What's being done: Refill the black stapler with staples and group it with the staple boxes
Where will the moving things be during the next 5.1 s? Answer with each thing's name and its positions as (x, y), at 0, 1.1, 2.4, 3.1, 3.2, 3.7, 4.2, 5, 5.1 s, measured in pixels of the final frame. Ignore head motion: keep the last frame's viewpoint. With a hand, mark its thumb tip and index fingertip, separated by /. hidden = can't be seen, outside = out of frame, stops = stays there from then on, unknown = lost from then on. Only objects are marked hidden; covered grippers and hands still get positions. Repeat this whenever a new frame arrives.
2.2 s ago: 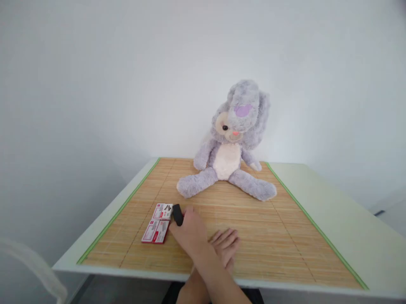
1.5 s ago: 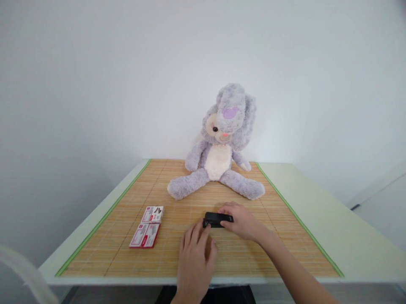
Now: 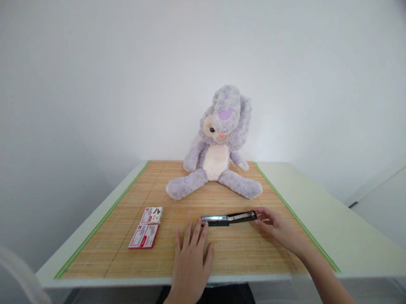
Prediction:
red and white staple box: (149, 236) (168, 230) (219, 243) (220, 241) (219, 241) (209, 242) (219, 241) (216, 243) (217, 243)
silver strip of staples: hidden hidden hidden (211, 242) (211, 242) (212, 238) (218, 239) (210, 241) (210, 241)
left hand: (208, 245)/(211, 224) (172, 240)/(162, 244) (214, 254)/(215, 234) (206, 251)/(206, 239) (207, 252)/(207, 239) (207, 253)/(206, 239) (206, 252)/(205, 239) (214, 256)/(213, 239) (213, 252)/(210, 237)
right hand: (257, 220)/(253, 213) (243, 251)/(237, 248) (229, 238)/(233, 250) (230, 247)/(226, 233) (224, 242)/(221, 238) (217, 239)/(215, 242) (231, 245)/(231, 239) (224, 250)/(223, 246) (223, 251)/(220, 238)

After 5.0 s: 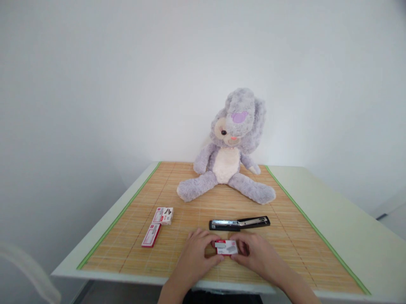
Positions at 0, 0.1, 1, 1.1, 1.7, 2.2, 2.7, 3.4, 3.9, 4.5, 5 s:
black stapler: (239, 224) (239, 224) (232, 233) (232, 233) (235, 234) (236, 233) (241, 232) (227, 230) (222, 232) (237, 231) (240, 230)
red and white staple box: (227, 248) (227, 248) (228, 250) (228, 250) (228, 250) (228, 250) (228, 250) (228, 250) (228, 250) (228, 250) (220, 242)
silver strip of staples: (221, 245) (220, 245) (224, 230) (223, 231) (223, 231) (223, 231) (223, 231) hidden hidden hidden hidden
left hand: (225, 261)/(223, 244) (224, 257)/(221, 241) (217, 242)/(217, 230) (217, 241)/(218, 230) (217, 242)/(217, 230) (217, 242)/(217, 230) (217, 241)/(217, 231) (217, 242)/(217, 230) (217, 242)/(217, 231) (220, 239)/(219, 227) (224, 243)/(223, 235)
right hand: (235, 256)/(234, 251) (234, 257)/(230, 243) (229, 230)/(227, 233) (228, 231)/(225, 233) (235, 238)/(233, 236) (242, 228)/(238, 225) (259, 224)/(254, 220) (228, 227)/(232, 229) (224, 236)/(221, 236) (243, 235)/(244, 233) (243, 235)/(247, 236)

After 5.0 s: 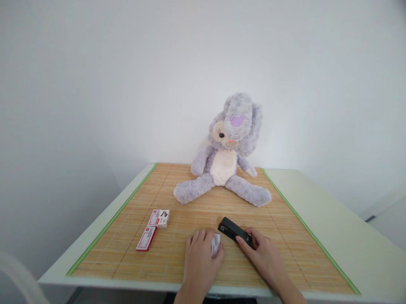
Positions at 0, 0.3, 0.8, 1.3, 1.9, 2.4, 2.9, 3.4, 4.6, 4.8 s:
black stapler: (236, 232) (235, 236) (228, 243) stops
red and white staple box: (216, 245) (213, 249) (216, 249) (219, 252) (220, 252) (220, 252) (220, 252) (220, 252) hidden hidden
red and white staple box: (154, 218) (154, 218) (154, 218) (154, 218) (154, 218) (154, 218) (153, 219) (178, 219) (221, 249) (221, 249)
left hand: (220, 246)/(220, 238) (222, 269)/(215, 239) (220, 268)/(218, 240) (228, 275)/(223, 243) (226, 275)/(223, 239) (228, 278)/(219, 229) (154, 220)/(150, 216) (182, 223)/(175, 212) (218, 248)/(219, 243) (218, 247)/(219, 242)
right hand: (239, 237)/(243, 238) (238, 243)/(246, 248) (237, 271)/(233, 249) (232, 269)/(234, 253) (234, 267)/(236, 252) (235, 267)/(237, 255) (235, 266)/(237, 253) (235, 266)/(237, 251) (235, 266)/(236, 256) (235, 266)/(236, 256)

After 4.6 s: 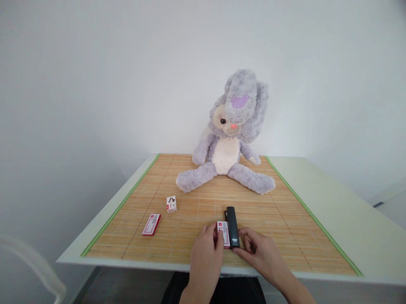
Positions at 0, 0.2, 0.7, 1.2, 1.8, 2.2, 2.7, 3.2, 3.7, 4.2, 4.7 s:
red and white staple box: (152, 224) (152, 224) (155, 222) (194, 224) (213, 231) (213, 230) (215, 233) (216, 231) (214, 232) (220, 232) (223, 231)
left hand: (221, 232)/(222, 228) (220, 232)/(222, 228) (166, 222)/(159, 212) (193, 227)/(188, 215) (211, 228)/(213, 222) (211, 231)/(213, 227) (212, 231)/(213, 229) (218, 240)/(217, 229) (212, 247)/(214, 222) (214, 247)/(218, 220) (223, 248)/(222, 219)

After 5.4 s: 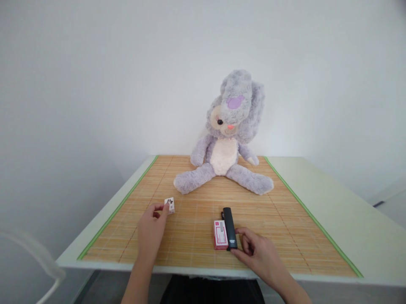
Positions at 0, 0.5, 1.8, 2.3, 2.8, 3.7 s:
black stapler: (230, 228) (230, 228) (229, 228) (253, 225) (286, 223) (287, 223)
red and white staple box: (221, 234) (221, 234) (220, 234) (245, 229) (278, 228) (279, 229)
small white box with black picture: (169, 205) (200, 207) (216, 214) (239, 211) (268, 210) (268, 210)
left hand: (168, 204)/(166, 208) (200, 205)/(197, 207) (219, 233)/(214, 218) (250, 236)/(234, 213) (290, 240)/(264, 211) (277, 239)/(269, 212)
right hand: (234, 249)/(234, 236) (233, 249)/(237, 240) (227, 250)/(232, 248) (254, 246)/(261, 250) (290, 244)/(299, 251) (286, 244)/(285, 237)

